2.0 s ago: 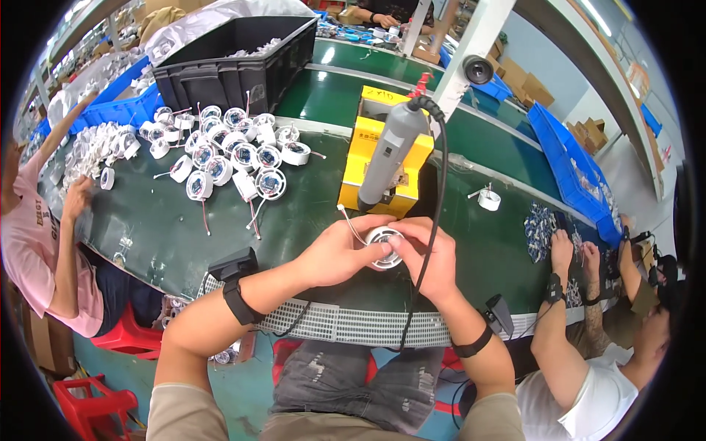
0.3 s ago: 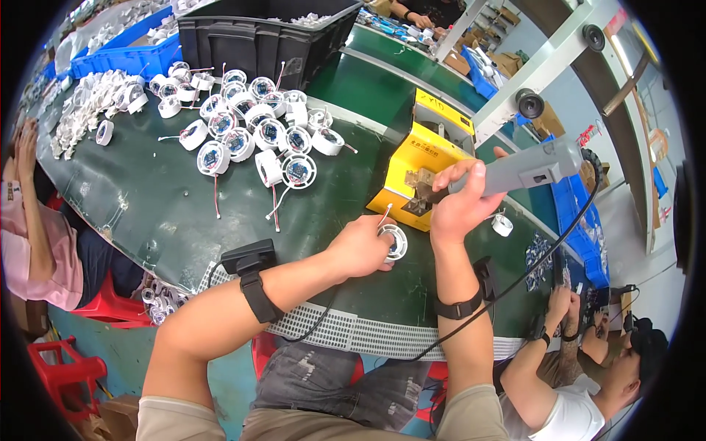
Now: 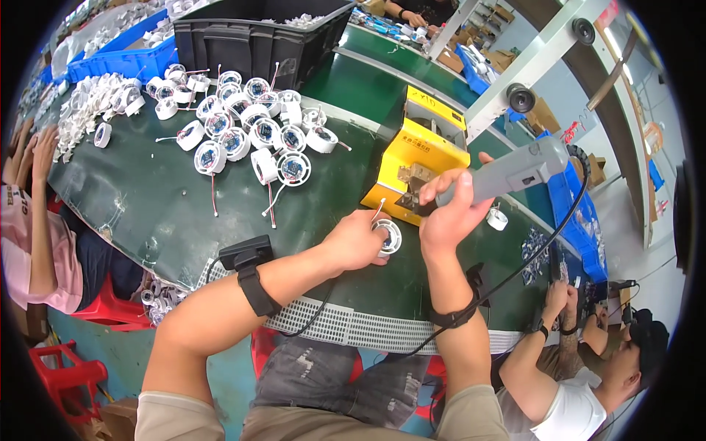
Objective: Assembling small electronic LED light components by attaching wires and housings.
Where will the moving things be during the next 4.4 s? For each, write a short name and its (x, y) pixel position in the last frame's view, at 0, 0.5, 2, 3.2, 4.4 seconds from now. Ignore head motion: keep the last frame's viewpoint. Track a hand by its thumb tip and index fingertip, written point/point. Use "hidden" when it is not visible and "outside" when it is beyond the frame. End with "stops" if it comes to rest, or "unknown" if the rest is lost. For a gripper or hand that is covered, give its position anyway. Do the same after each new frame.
grey electric screwdriver: (503, 176) (486, 197) (450, 174) stops
white round LED housing with wire: (385, 237) (386, 238) (303, 168) stops
white round LED housing with wire: (496, 218) (496, 218) (502, 222) (402, 247) (408, 233)
left hand: (386, 233)/(389, 227) (388, 232)/(391, 230) (417, 267)/(424, 245) (402, 230)/(417, 225) (392, 220)/(407, 197)
right hand: (466, 173)/(480, 152) (448, 200)/(463, 171) (488, 219)/(503, 224) (428, 260)/(429, 260) (435, 254)/(437, 241)

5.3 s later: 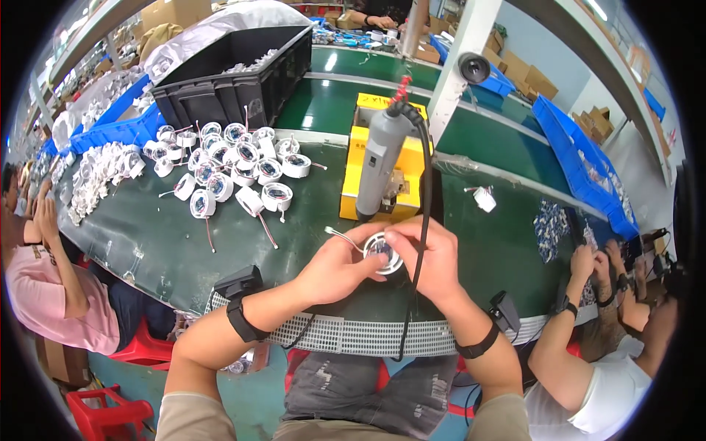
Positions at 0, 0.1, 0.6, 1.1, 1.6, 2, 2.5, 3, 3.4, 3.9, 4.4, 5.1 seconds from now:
grey electric screwdriver: (382, 161) (382, 161) (466, 138) (459, 135) (461, 159) (447, 178) (431, 184) (380, 161) stops
white round LED housing with wire: (383, 252) (382, 258) (377, 258) (378, 256) (374, 246) (373, 246) (373, 245) (272, 198) stops
white round LED housing with wire: (484, 198) (484, 198) (484, 198) (484, 198) (484, 198) (484, 198) (484, 198) (484, 198) (477, 208) hidden hidden (374, 244)
left hand: (387, 254)/(389, 223) (386, 259)/(391, 238) (379, 252)/(384, 244) (376, 249)/(382, 243) (371, 242)/(377, 235) (371, 240)/(377, 233) (372, 236)/(379, 235) (268, 188)/(259, 144) (327, 213)/(325, 211) (338, 231)/(344, 223) (316, 209)/(329, 202) (358, 245)/(373, 213)
right hand: (391, 242)/(396, 225) (388, 228)/(401, 200) (419, 144)/(448, 116) (417, 139)/(438, 119) (416, 165)/(437, 142) (398, 190)/(419, 161) (380, 204)/(398, 173) (459, 184)/(470, 175) (470, 204)/(480, 205) (422, 193)/(432, 172) (351, 218)/(367, 199) (402, 253)/(399, 252)

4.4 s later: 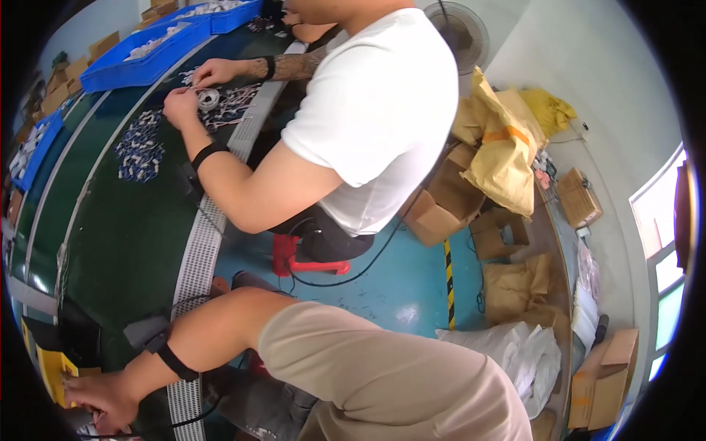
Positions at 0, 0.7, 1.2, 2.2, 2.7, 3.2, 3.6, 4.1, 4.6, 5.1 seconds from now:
white round LED housing with wire: hidden (112, 435) (115, 426) (113, 425) (116, 424) (117, 416) (133, 399) stops
left hand: (114, 432)/(108, 415) (118, 440)/(97, 413) (103, 429)/(103, 400) (119, 433)/(99, 414) (118, 429)/(94, 398) (122, 420)/(94, 391) (131, 398)/(125, 383) stops
right hand: (106, 426)/(91, 409) (113, 409)/(114, 407) (123, 410)/(125, 405) (114, 402)/(108, 400) (124, 413)/(110, 411) (118, 405)/(104, 402) unknown

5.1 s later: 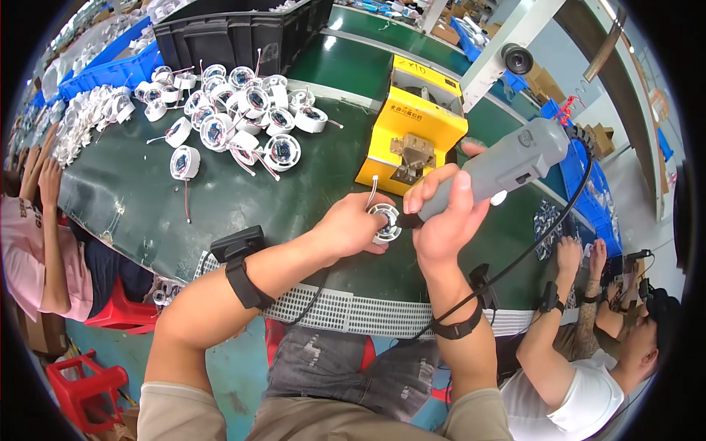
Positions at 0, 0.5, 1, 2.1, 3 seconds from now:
grey electric screwdriver: (494, 171) (480, 170) (477, 173) (435, 127) (435, 127)
white round LED housing with wire: (384, 223) (384, 221) (314, 161) (278, 149) (278, 149)
white round LED housing with wire: (499, 197) (499, 197) (499, 197) (401, 226) (386, 214)
left hand: (386, 218)/(391, 209) (385, 217)/(392, 210) (313, 163)/(306, 131) (402, 249)/(413, 213) (390, 247)/(401, 191)
right hand: (466, 170)/(463, 143) (446, 173)/(446, 145) (494, 177)/(468, 145) (424, 235)/(412, 200) (422, 229)/(424, 232)

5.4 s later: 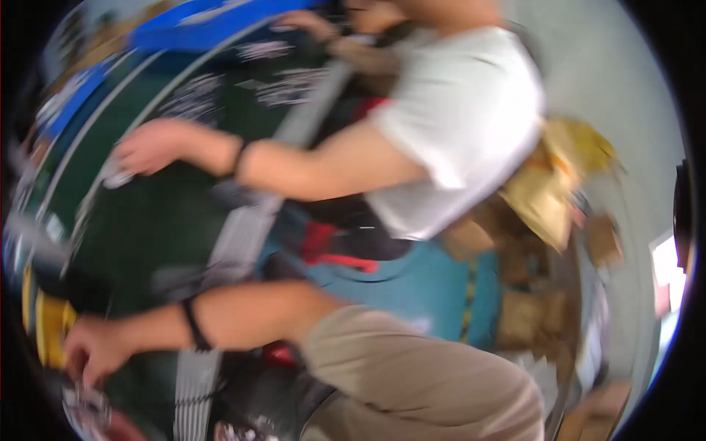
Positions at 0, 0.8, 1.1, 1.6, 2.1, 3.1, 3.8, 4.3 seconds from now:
grey electric screwdriver: hidden hidden hidden hidden hidden (42, 327) hidden (27, 301)
white round LED housing with wire: (86, 410) (110, 402) (111, 400) (127, 372) (134, 369) hidden (134, 361) (133, 362)
left hand: (106, 436)/(84, 406) (104, 405)/(84, 368) (100, 403)/(84, 361) (130, 366)/(119, 345) (137, 360)/(129, 344) unknown
right hand: (97, 387)/(83, 373) (123, 392)/(108, 384) (122, 387)/(98, 372) (87, 359)/(59, 323) (31, 303)/(22, 274) (57, 332)/(47, 309) (30, 303)/(26, 285) (36, 311)/(31, 293)

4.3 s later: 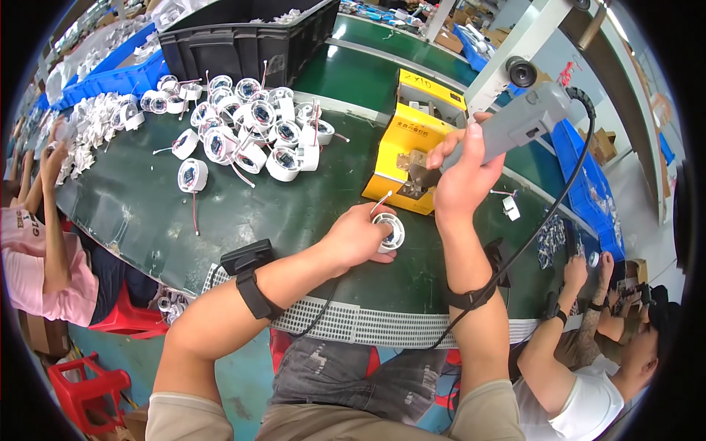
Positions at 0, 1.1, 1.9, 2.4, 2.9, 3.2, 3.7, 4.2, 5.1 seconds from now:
grey electric screwdriver: (505, 131) (488, 179) (427, 143) (427, 143) (427, 143) (427, 143) (427, 143) (427, 143) (504, 149)
white round LED housing with wire: (387, 232) (389, 229) (328, 190) (285, 163) stops
white round LED housing with wire: (511, 207) (511, 207) (503, 204) (402, 233) (398, 239) (385, 233) (391, 222) (404, 236) (389, 236)
left hand: (392, 229)/(396, 220) (394, 226)/(399, 220) (299, 141)/(285, 143) (398, 246)/(411, 214) (398, 235)/(409, 215) (382, 199)/(404, 221) (388, 204)/(404, 201) (396, 224)/(415, 210) (391, 233)/(399, 220)
right hand: (475, 126)/(476, 113) (454, 182)/(450, 159) (500, 211)/(510, 211) (408, 248)/(435, 227) (436, 236)/(429, 237) (405, 260)/(412, 261) (416, 241)/(424, 237) (418, 240)/(415, 227) (447, 149)/(480, 120)

